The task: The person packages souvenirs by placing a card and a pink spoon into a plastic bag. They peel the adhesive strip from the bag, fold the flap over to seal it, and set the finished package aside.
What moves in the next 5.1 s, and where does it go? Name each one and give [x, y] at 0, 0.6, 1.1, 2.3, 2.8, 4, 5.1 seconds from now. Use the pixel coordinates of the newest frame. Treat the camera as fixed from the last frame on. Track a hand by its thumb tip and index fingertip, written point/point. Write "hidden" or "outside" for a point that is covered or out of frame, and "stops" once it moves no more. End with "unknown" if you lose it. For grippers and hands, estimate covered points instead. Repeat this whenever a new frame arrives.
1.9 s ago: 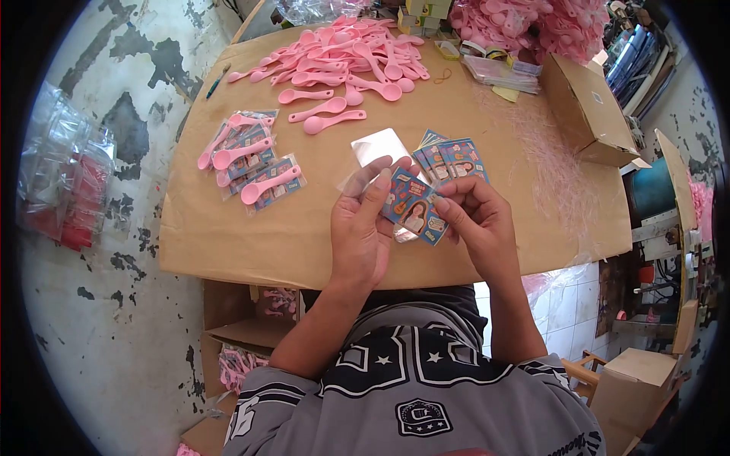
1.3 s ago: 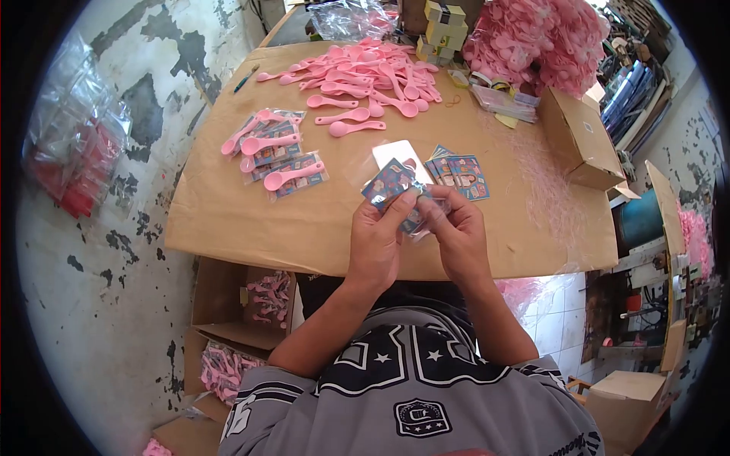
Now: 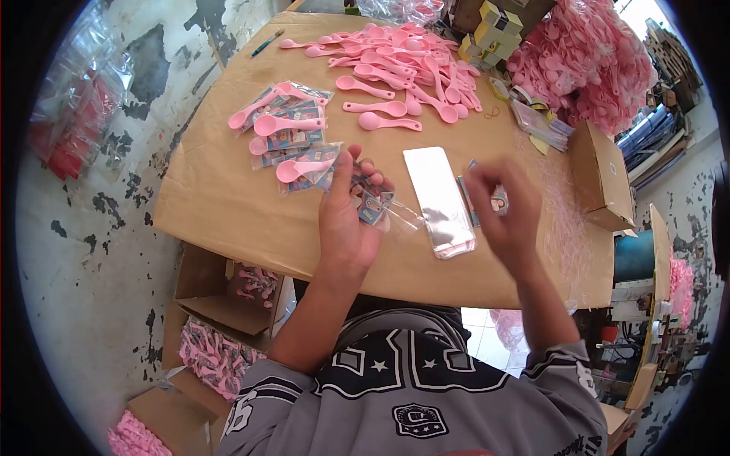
blue printed card: [367, 199] [385, 205] [324, 187] [433, 217] [439, 220] [472, 244] [465, 224]
clear plastic bag: [367, 199] [382, 208] [328, 190] [437, 223] [447, 241] [477, 234] [465, 221]
pink plastic spoon: [378, 108] [352, 108] [457, 181] [423, 198] [431, 205] hidden hidden
left hand: [342, 157]/[357, 149] [356, 174]/[381, 165] [273, 167]/[301, 132] [427, 185]/[442, 170] [436, 188]/[452, 176] [467, 231]/[472, 179] [444, 208]/[445, 193]
right hand: [465, 187]/[466, 174] [360, 113]/[345, 99] [496, 198]/[504, 200] [454, 245]/[475, 217] [466, 239]/[457, 224] [491, 196]/[499, 182] [483, 209]/[479, 201]

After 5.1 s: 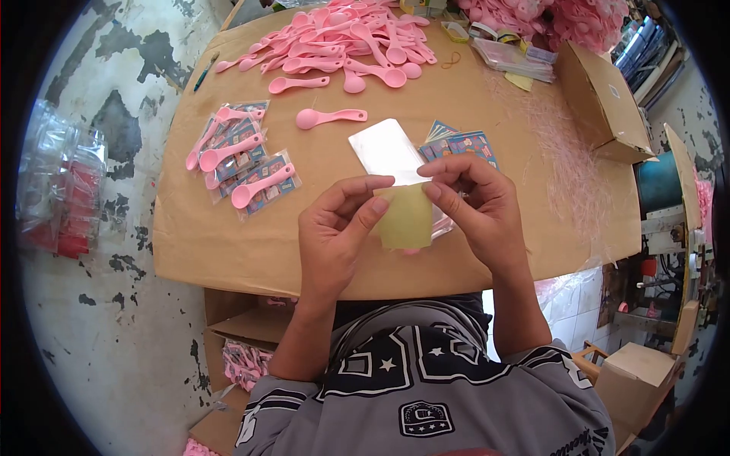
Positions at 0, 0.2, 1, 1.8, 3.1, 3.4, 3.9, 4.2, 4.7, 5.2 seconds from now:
blue printed card: [405, 217] [414, 227] [306, 169] [223, 163] stops
clear plastic bag: [405, 212] [414, 222] [306, 169] [223, 163] stops
pink plastic spoon: hidden [415, 198] [298, 166] [220, 164] stops
blue printed card: [472, 149] [472, 149] [472, 149] [472, 149] [497, 149] [490, 148] [493, 152] [476, 158] [358, 216] [401, 183]
clear plastic bag: hidden hidden hidden [403, 180] [393, 229] [384, 227] [363, 193] [354, 170] [283, 150] [326, 170]
spare clear plastic bags: hidden hidden hidden hidden [401, 236] [394, 236] [351, 225] stops
left hand: [381, 200]/[383, 180] [383, 209]/[384, 192] [286, 206]/[288, 178] [256, 177]/[261, 149] [365, 214]/[353, 200] [365, 224]/[359, 207] [340, 175]/[338, 166] [338, 171]/[341, 171] [286, 168]/[285, 156] [322, 170]/[322, 159]
right hand: [431, 189]/[425, 179] [445, 198]/[436, 197] [479, 168]/[479, 153] [485, 170]/[503, 158] [499, 154]/[502, 154] [494, 153]/[496, 154] [497, 156]/[498, 155] [484, 171]/[484, 164] [381, 224]/[383, 217] [413, 193]/[409, 190]

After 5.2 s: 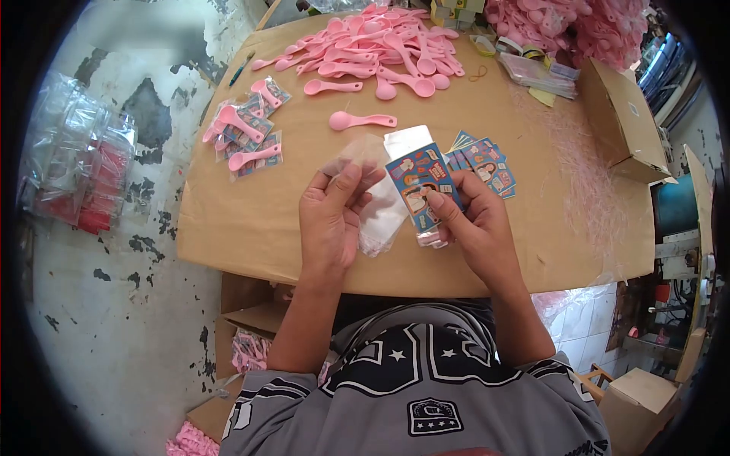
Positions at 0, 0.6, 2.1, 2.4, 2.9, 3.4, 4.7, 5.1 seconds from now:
blue printed card: [424, 186] [428, 168] [355, 198] [348, 200] [303, 200] [305, 195] [363, 197] [352, 194]
clear plastic bag: [356, 169] [356, 167] [347, 194] [347, 201] [304, 203] [309, 198] [369, 203] [366, 212]
pink plastic spoon: [362, 120] [362, 120] [362, 120] [362, 120] [362, 120] [352, 102] [353, 192] [345, 189]
left hand: [353, 168]/[353, 158] [364, 164]/[362, 151] [346, 176]/[332, 129] [335, 181]/[333, 137] [261, 182]/[276, 164] [266, 177]/[286, 156] [338, 176]/[365, 156] [335, 165]/[368, 149]
right hand: [435, 195]/[432, 192] [436, 185]/[431, 181] [388, 205]/[395, 203] [377, 212]/[395, 207] [388, 178]/[380, 157] [385, 118]/[381, 110] [397, 232]/[417, 209] [460, 230]/[450, 206]

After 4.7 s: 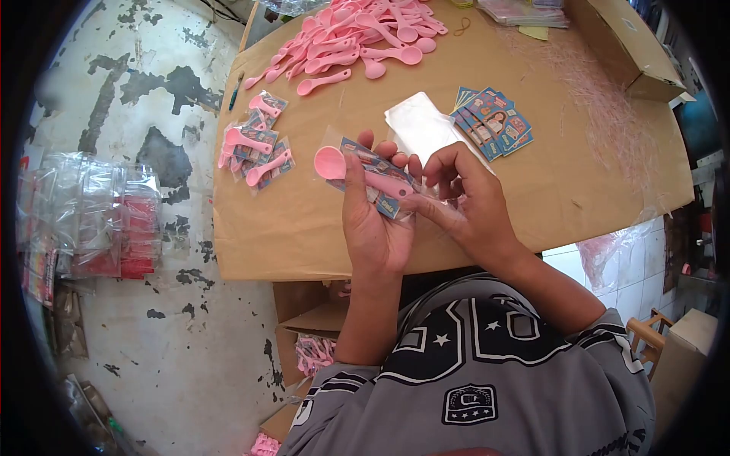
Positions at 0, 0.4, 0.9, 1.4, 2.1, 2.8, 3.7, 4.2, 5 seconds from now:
blue printed card: [374, 178] [371, 175] [437, 176] [432, 204] [453, 212] [437, 187] [445, 192] [265, 162] [265, 162]
clear plastic bag: [380, 182] [389, 190] [471, 185] [430, 187] [451, 200] [435, 181] [444, 188] [265, 162] [265, 162]
pink plastic spoon: [363, 176] [356, 175] [417, 171] hidden hidden [423, 159] [436, 163] [263, 157] [263, 157]
clear plastic bag: [392, 186] [392, 186] [392, 186] [392, 186] [392, 186] [392, 186] [392, 186] [392, 186] [373, 183]
left hand: [338, 164]/[362, 137] [333, 154]/[363, 130] [355, 148]/[389, 126] [411, 163]/[397, 127] [439, 186]/[418, 138] [388, 170]/[394, 150] [412, 203]/[398, 150] [270, 185]/[257, 157] [367, 174]/[357, 170]
right hand: [411, 205]/[427, 176] [469, 188]/[446, 164] [434, 169]/[413, 149] [448, 141]/[452, 107] [480, 93]/[481, 79] [429, 151]/[421, 143] [439, 167]/[435, 110] [486, 124]/[490, 105] [507, 112]/[519, 117]

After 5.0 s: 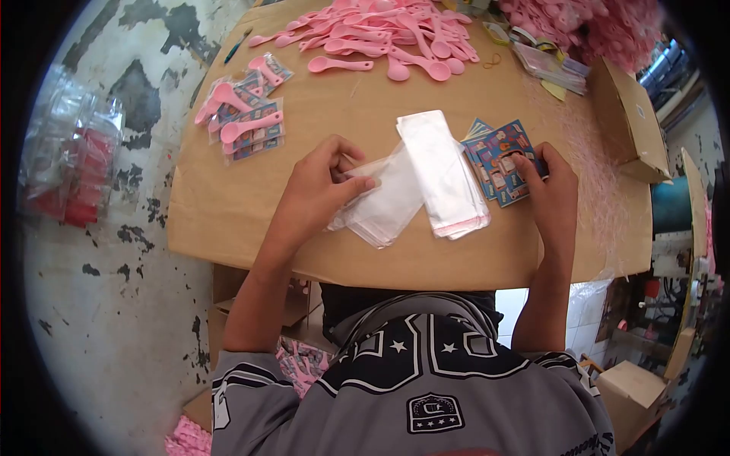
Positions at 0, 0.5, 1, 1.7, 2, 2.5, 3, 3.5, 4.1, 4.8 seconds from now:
blue printed card: [510, 157] [517, 143] [480, 174] [446, 179] [462, 186] [453, 177] [414, 162] [374, 195] [321, 218] [280, 227]
clear plastic bag: [371, 188] [366, 158] [373, 136] [386, 138] [412, 147] [429, 157] [406, 165] [364, 205] [289, 244] [252, 265]
pink plastic spoon: [424, 65] [424, 65] [424, 65] [424, 65] [424, 65] [424, 65] [424, 65] [424, 65] [424, 65] [402, 42]
left hand: [369, 178]/[358, 170] [361, 158]/[363, 163] [350, 147]/[355, 134] [378, 146]/[373, 130] [383, 145]/[379, 128] [405, 157]/[402, 135] [421, 182]/[419, 155] [363, 154]/[348, 103] [322, 165]/[342, 148] [257, 186]/[275, 174]
right hand: [520, 158]/[528, 166] [538, 146]/[533, 149] [492, 180]/[486, 179] [453, 188]/[447, 182] [468, 192]/[460, 187] [460, 189]/[453, 181] [452, 170]/[450, 163] [422, 204]/[429, 204] [407, 239]/[399, 229] [406, 48]/[396, 35]

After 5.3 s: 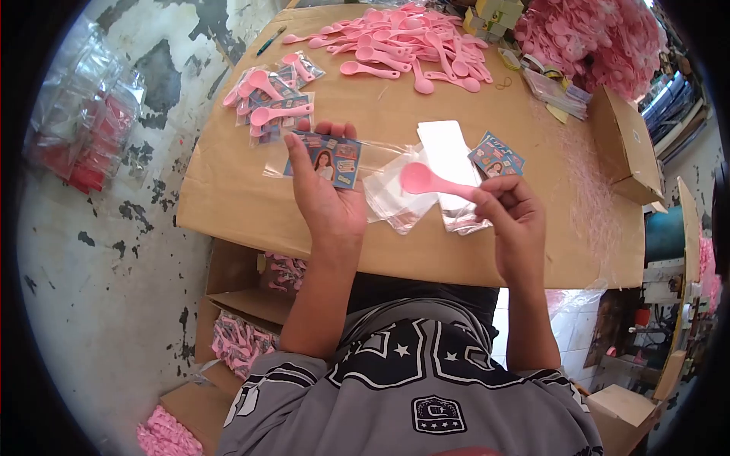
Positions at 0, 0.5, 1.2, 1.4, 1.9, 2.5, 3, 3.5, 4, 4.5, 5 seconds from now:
blue printed card: [325, 160] [399, 174] [398, 170] [429, 188] [447, 208] [458, 220] [452, 217] [447, 201] [459, 208] [456, 200] [301, 109]
clear plastic bag: [333, 161] [400, 178] [411, 187] [445, 217] [451, 189] [464, 209] [453, 211] [448, 197] [459, 205] [456, 198] [301, 109]
pink plastic spoon: [443, 185] [394, 169] [394, 158] [429, 175] [452, 173] [457, 181] [462, 188] [451, 171] [461, 175] [457, 174] [286, 104]
left hand: [282, 138]/[304, 125] [369, 140]/[398, 131] [386, 133]/[419, 124] [418, 144]/[449, 142] [453, 183]/[454, 158] [470, 204]/[467, 151] [460, 194]/[463, 164] [441, 175]/[448, 159] [434, 183]/[439, 175] [448, 192]/[433, 137] [330, 127]/[321, 98]
right hand: [481, 192]/[482, 187] [440, 200]/[453, 181] [457, 198]/[450, 163] [456, 205]/[446, 183] [474, 188]/[484, 145] [496, 162]/[499, 145] [579, 148]/[586, 141] [476, 175]/[470, 166] [495, 186]/[489, 185] [483, 183]/[492, 154] [521, 162]/[529, 151]

